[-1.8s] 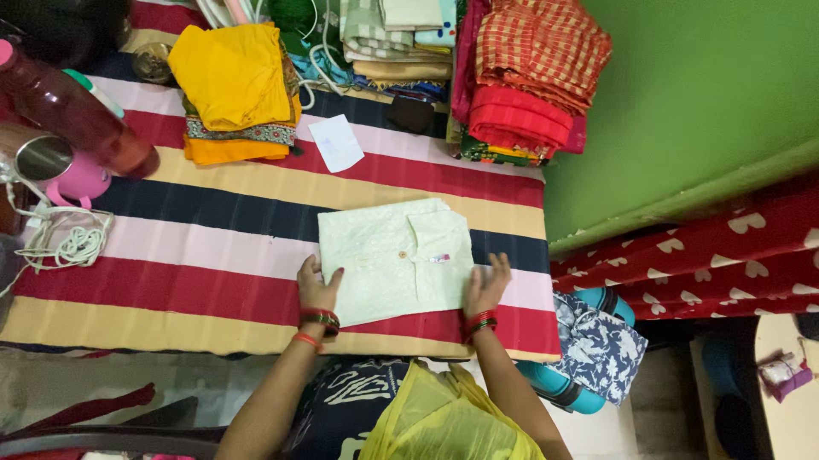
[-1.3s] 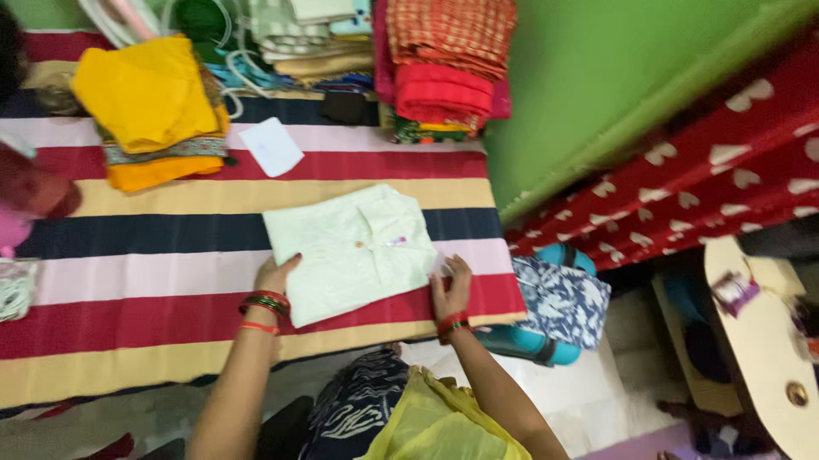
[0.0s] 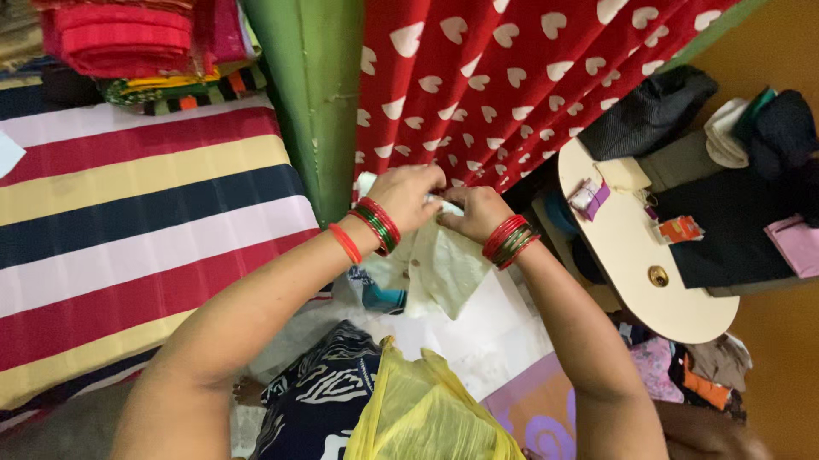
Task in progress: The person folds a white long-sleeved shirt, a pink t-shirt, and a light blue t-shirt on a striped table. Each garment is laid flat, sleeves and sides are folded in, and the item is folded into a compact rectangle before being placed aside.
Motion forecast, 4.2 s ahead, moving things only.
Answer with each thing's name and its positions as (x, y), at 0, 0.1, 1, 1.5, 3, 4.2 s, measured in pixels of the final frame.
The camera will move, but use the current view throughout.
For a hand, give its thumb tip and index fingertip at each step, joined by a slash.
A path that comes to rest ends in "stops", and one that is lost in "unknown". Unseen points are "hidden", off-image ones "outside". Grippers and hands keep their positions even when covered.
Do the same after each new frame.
white long-sleeved shirt: (435, 262) (437, 258) (421, 241) (421, 247) hidden hidden
dark brown wallet: (69, 87) (69, 87) (69, 87) (69, 87) (69, 87) (42, 83)
left hand: (437, 203)/(437, 185) (445, 202)/(441, 180) (356, 255)/(351, 249) (306, 290)/(300, 284) outside outside
right hand: (439, 219)/(439, 197) (445, 217)/(448, 200) (459, 270)/(459, 263) (401, 287)/(403, 270) outside (17, 107)/(27, 69)

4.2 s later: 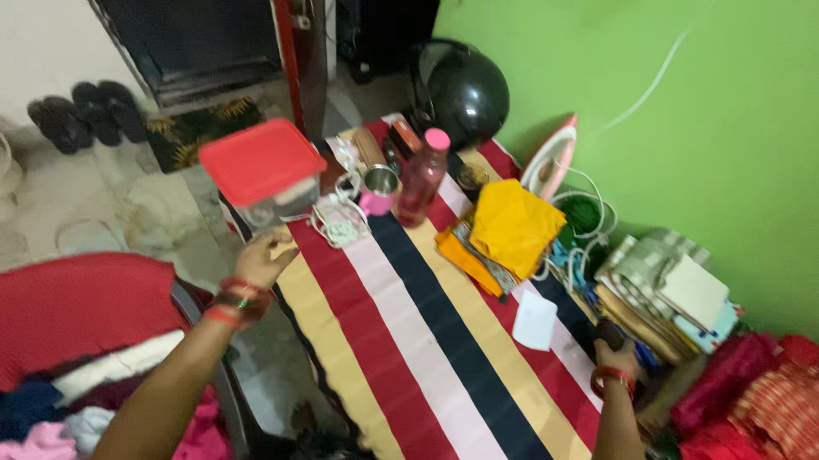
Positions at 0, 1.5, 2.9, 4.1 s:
left hand: (296, 252)/(288, 240) (349, 147)/(335, 142) (338, 248)/(332, 217) outside/(117, 457)
right hand: (589, 335)/(620, 331) (290, 176)/(304, 166) (384, 368)/(384, 362) outside

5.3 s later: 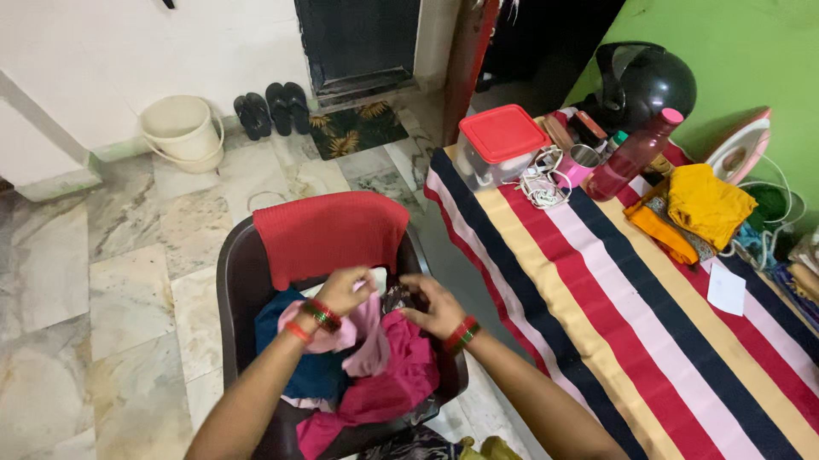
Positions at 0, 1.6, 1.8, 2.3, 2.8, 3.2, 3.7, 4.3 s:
pink t-shirt: (348, 332) outside outside (736, 216) (813, 152) (738, 327) (658, 362) (652, 369)
left hand: (374, 287)/(370, 285) outside outside (709, 27)/(712, 32) (799, 88)/(786, 91) outside outside (543, 302)/(526, 292)
right hand: (403, 313)/(405, 284) outside outside outside outside outside outside outside

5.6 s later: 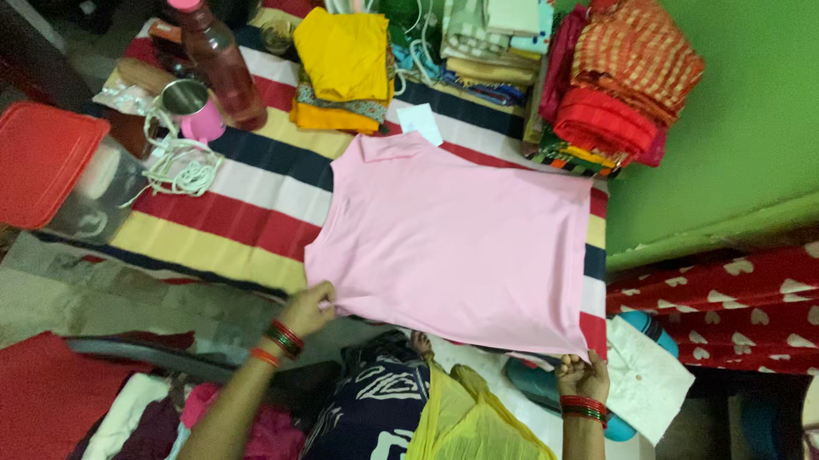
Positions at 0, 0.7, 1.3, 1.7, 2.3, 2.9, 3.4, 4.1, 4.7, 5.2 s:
pink t-shirt: (454, 245) (457, 216) (455, 213) (458, 225) (466, 223) (466, 231) (474, 228) (470, 243) (468, 232) (468, 232)
left hand: (337, 309)/(330, 299) (331, 254)/(314, 237) (294, 248)/(292, 243) (299, 264)/(295, 257) (408, 249)/(399, 228) (393, 147)/(387, 128) (387, 138)/(395, 137) (381, 216)/(379, 203) (386, 197)/(366, 170) (412, 259)/(407, 233)
right hand: (596, 341)/(585, 341) (570, 307)/(578, 315) (603, 285)/(605, 287) (599, 302)/(608, 303) (542, 281)/(548, 271) (568, 192)/(572, 178) (590, 200)/(594, 198) (561, 252)/(567, 240) (550, 247)/(565, 232) (576, 265)/(578, 258)

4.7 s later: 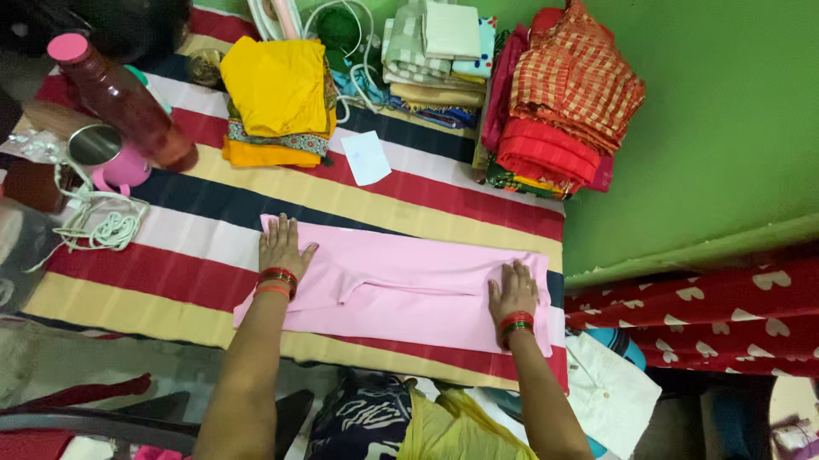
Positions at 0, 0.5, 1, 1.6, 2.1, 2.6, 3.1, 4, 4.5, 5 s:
pink t-shirt: (399, 287) (399, 287) (399, 287) (390, 290) (391, 289) (361, 295) (344, 292) (315, 278) (315, 278) (318, 289)
left hand: (317, 241)/(292, 214) (345, 311)/(339, 282) (357, 309)/(345, 268) (411, 331)/(406, 284) (410, 331)/(409, 288) (372, 259)/(386, 257) (320, 262)/(312, 242) (335, 276)/(316, 242) (285, 241)/(275, 226) (296, 306)/(270, 275)
right hand: (492, 279)/(507, 262) (517, 300)/(519, 292) (492, 302)/(512, 280) (514, 303)/(544, 298) (517, 297)/(535, 289) (449, 288)/(448, 270) (456, 294)/(455, 286) (351, 284)/(362, 256) (422, 287)/(423, 282) (405, 287)/(405, 290)

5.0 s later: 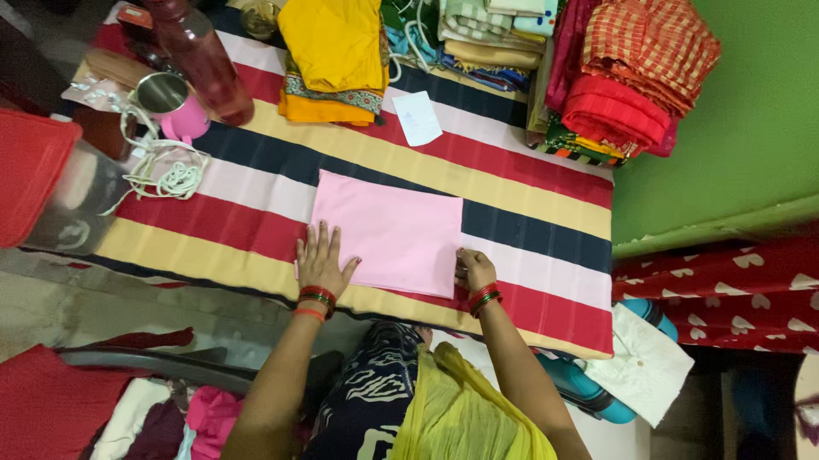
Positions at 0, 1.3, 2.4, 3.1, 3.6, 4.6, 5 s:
pink t-shirt: (388, 238) (478, 310) (631, 375) (774, 451) (657, 388) stops
left hand: (357, 257)/(335, 225) (501, 308)/(524, 280) (730, 298)/(729, 281) (587, 328)/(588, 327) (568, 334)/(567, 331) (451, 344)/(455, 340) (323, 423)/(326, 413)
right hand: (461, 249)/(460, 253) (569, 276)/(528, 266) (680, 365)/(629, 352) outside/(798, 414) outside (501, 352)/(480, 356) (361, 428)/(348, 430)

